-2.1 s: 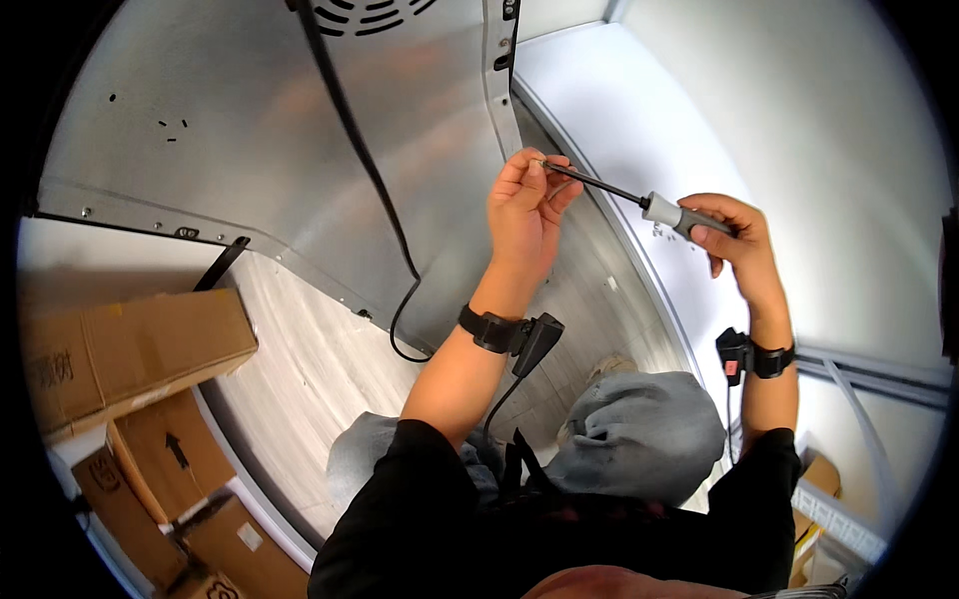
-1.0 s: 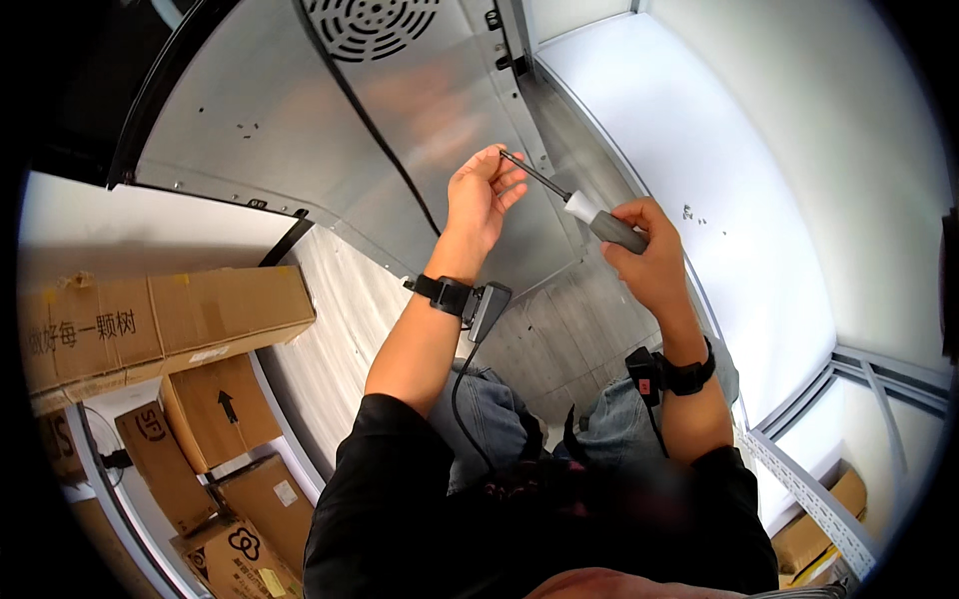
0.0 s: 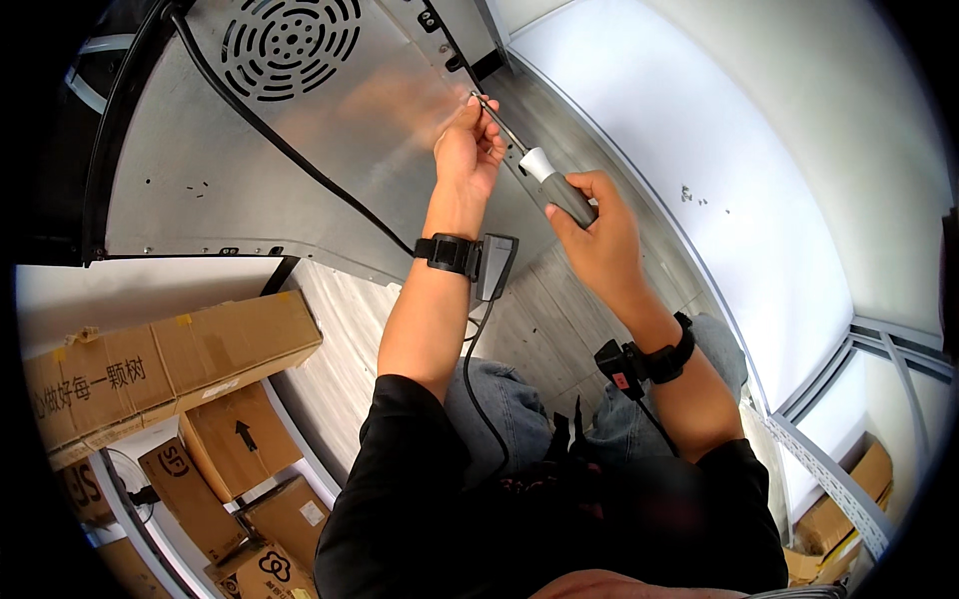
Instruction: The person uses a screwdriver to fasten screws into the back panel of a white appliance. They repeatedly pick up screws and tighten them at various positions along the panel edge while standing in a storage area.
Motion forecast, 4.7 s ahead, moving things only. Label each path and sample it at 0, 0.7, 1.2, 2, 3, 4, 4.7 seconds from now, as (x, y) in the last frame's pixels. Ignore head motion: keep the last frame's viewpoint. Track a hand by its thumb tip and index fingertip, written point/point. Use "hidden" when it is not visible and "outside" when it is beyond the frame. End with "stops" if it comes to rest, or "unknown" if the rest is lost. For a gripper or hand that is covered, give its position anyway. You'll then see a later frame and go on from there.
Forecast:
gray-handled screwdriver: (532, 160) (520, 159) (530, 153) (528, 152) (538, 151) (773, 122) (751, 253)
left hand: (471, 100)/(484, 100) (477, 109)/(491, 103) (478, 104)/(488, 101) (475, 102)/(485, 100) (473, 104)/(483, 97) (633, 177)/(637, 171) (662, 187)/(668, 179)
right hand: (552, 208)/(570, 186) (546, 195)/(554, 190) (555, 204)/(578, 180) (567, 184)/(583, 170) (580, 182)/(579, 181) (805, 177)/(781, 161) (758, 287)/(752, 273)

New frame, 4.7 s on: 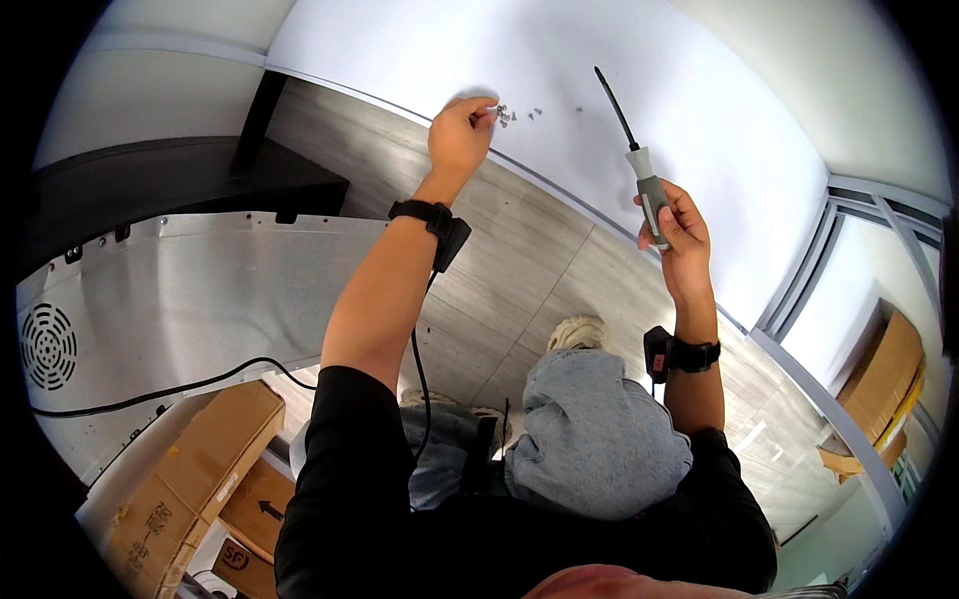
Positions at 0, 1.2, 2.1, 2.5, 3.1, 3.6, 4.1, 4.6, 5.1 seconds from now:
gray-handled screwdriver: (637, 156) (616, 165) (429, 229) (390, 261) (394, 257) (416, 244) (376, 229) (336, 222) (323, 222)
small silver screw: hidden (498, 108) (315, 215) (287, 258) (281, 276) (341, 230) (300, 208) (271, 187) (259, 182)
left hand: (488, 116)/(491, 102) (487, 114)/(488, 112) (305, 220)/(311, 214) (279, 261)/(284, 256) (274, 278)/(282, 270) (334, 231)/(342, 227) (294, 211)/(301, 207) (267, 192)/(274, 189) (257, 187)/(270, 186)
right hand: (663, 204)/(650, 182) (643, 209)/(632, 189) (492, 267)/(465, 231) (449, 296)/(415, 270) (460, 278)/(414, 265) (461, 269)/(447, 238) (415, 255)/(404, 226) (371, 255)/(364, 223) (357, 259)/(353, 224)

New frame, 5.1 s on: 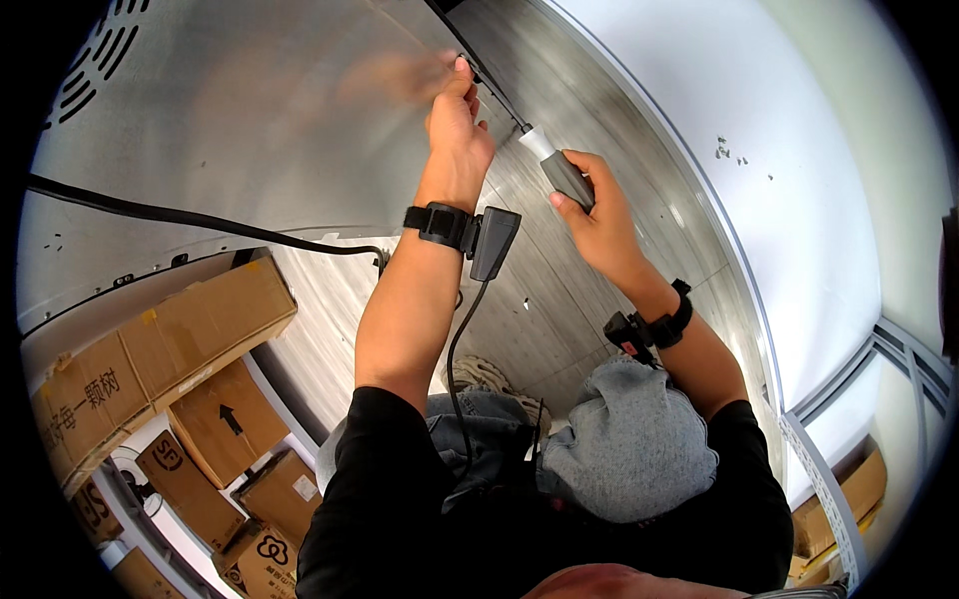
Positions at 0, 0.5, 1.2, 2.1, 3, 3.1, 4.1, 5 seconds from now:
gray-handled screwdriver: (533, 138) (533, 130) (528, 130) (532, 129) (525, 129) (524, 128) (518, 131) (622, 155)
left hand: (459, 60)/(468, 69) (466, 64)/(470, 68) (470, 70)/(472, 69) (469, 68)/(470, 67) (469, 69)/(469, 68) (469, 68)/(469, 68) (459, 69)/(467, 68) (472, 85)/(476, 79)
right hand: (553, 195)/(567, 158) (573, 168)/(575, 152) (565, 155)/(569, 149) (567, 149)/(563, 153) (561, 149)/(559, 150) (559, 151)/(559, 150) (553, 142)/(543, 142) (639, 199)/(635, 180)

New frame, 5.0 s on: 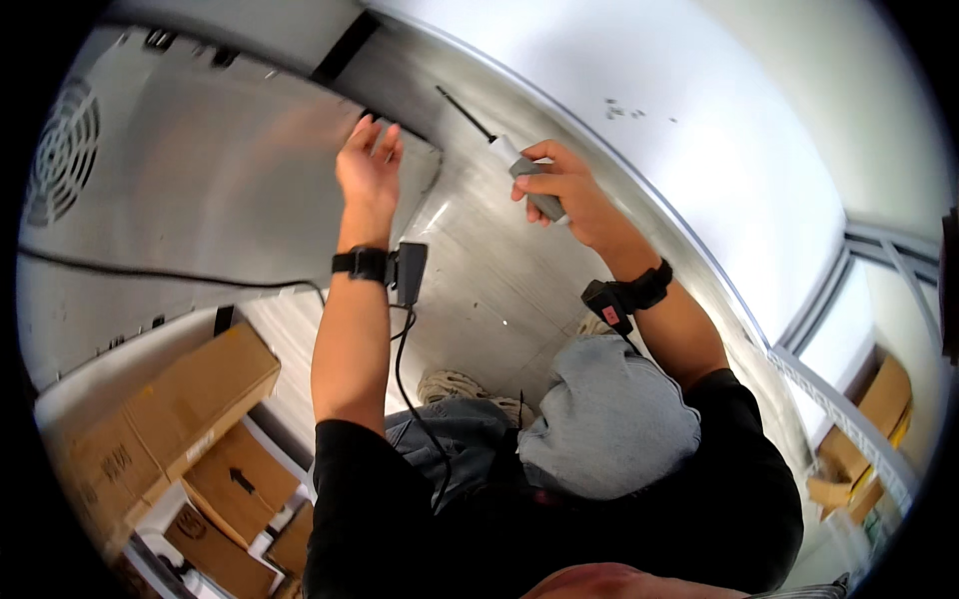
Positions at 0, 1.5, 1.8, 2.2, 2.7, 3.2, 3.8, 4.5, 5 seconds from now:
gray-handled screwdriver: (501, 145) (685, 191) (636, 205) (591, 210) (546, 197) (357, 258) (277, 328) (314, 339) (310, 334)
small silver screw: hidden (629, 110) (544, 133) (479, 165) (409, 210) (227, 334) (222, 309) (236, 295) (237, 285)
left hand: (365, 123)/(371, 117) (624, 111)/(625, 108) (538, 137)/(543, 125) (471, 170)/(477, 160) (408, 217)/(399, 199) (238, 338)/(181, 305) (214, 313)/(223, 304) (231, 299)/(242, 286) (235, 291)/(244, 276)
right hand: (524, 179)/(522, 164) (687, 231)/(693, 205) (658, 247)/(657, 207) (625, 248)/(614, 206) (595, 211)/(568, 187) (427, 263)/(352, 249) (321, 354)/(294, 321) (341, 375)/(328, 349) (339, 372)/(326, 346)

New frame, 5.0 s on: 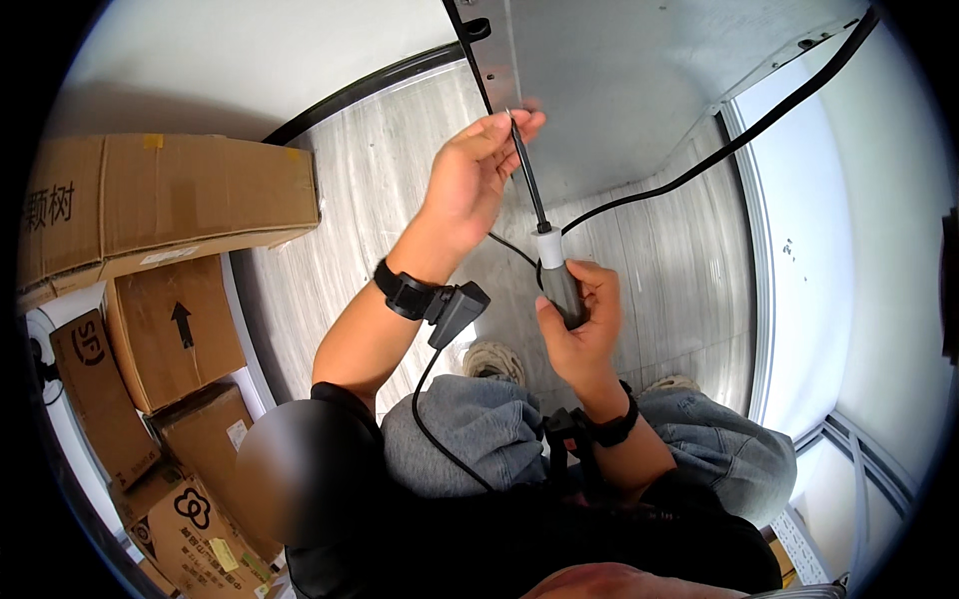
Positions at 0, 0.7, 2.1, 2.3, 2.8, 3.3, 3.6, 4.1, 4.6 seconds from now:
gray-handled screwdriver: (547, 238) (541, 236) (528, 229) (532, 228) (530, 227) (525, 229) (522, 227) (525, 227) (532, 222)
small silver screw: (508, 114) (511, 139) (502, 130) stops
left hand: (503, 117)/(526, 115) (504, 142)/(522, 141) (498, 136)/(521, 137) (497, 137)/(521, 137) (495, 137)/(522, 135) (494, 138)/(521, 135) (496, 137)/(523, 134) (496, 138)/(525, 134) (497, 142)/(516, 134)
right hand: (544, 300)/(570, 266) (541, 287)/(559, 259) (536, 271)/(545, 256) (547, 263)/(540, 262) (548, 255)/(539, 266) (540, 251)/(523, 264) (537, 244)/(523, 258) (539, 240)/(516, 247) (534, 253)/(544, 252)

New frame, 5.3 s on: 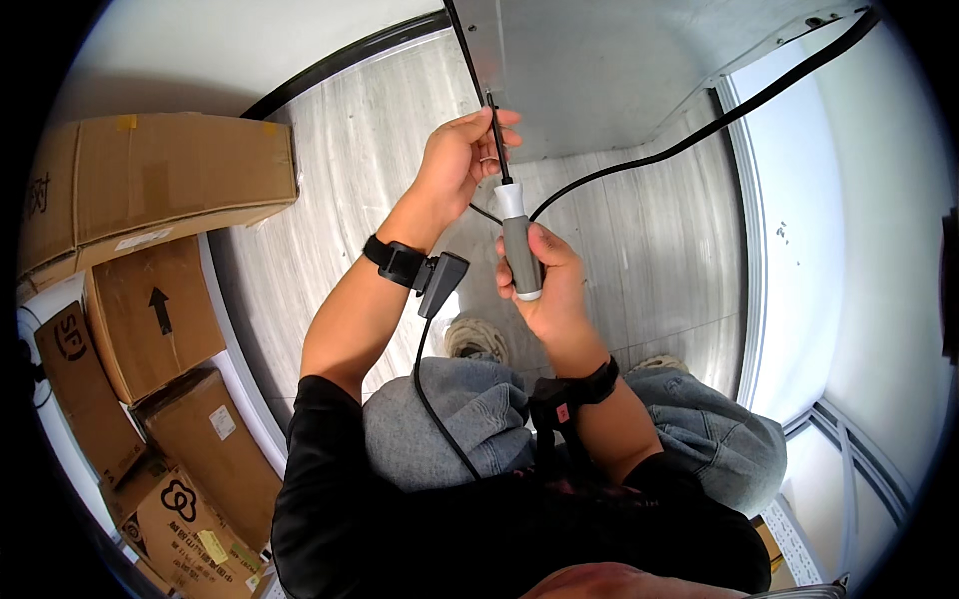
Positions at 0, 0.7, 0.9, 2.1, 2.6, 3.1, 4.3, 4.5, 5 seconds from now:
gray-handled screwdriver: (508, 193) (513, 189) (510, 190) (536, 201) (834, 203) (824, 294) (755, 294) (748, 293) (747, 280)
small silver screw: hidden hidden hidden hidden hidden hidden (745, 220) (744, 216) (735, 203)
left hand: (491, 115)/(513, 123) (493, 113)/(512, 122) (494, 115)/(512, 122) (497, 115)/(516, 104) (791, 146)/(797, 183) (766, 230)/(766, 219) (743, 218)/(744, 215) (739, 211)/(743, 211) (729, 191)/(737, 199)
right hand: (531, 226)/(510, 237) (530, 218)/(509, 231) (522, 228)/(508, 231) (557, 241)/(550, 242) (870, 269)/(864, 260) (814, 321)/(814, 313) (750, 322)/(755, 314) (745, 324)/(752, 312) (749, 313)/(758, 295)

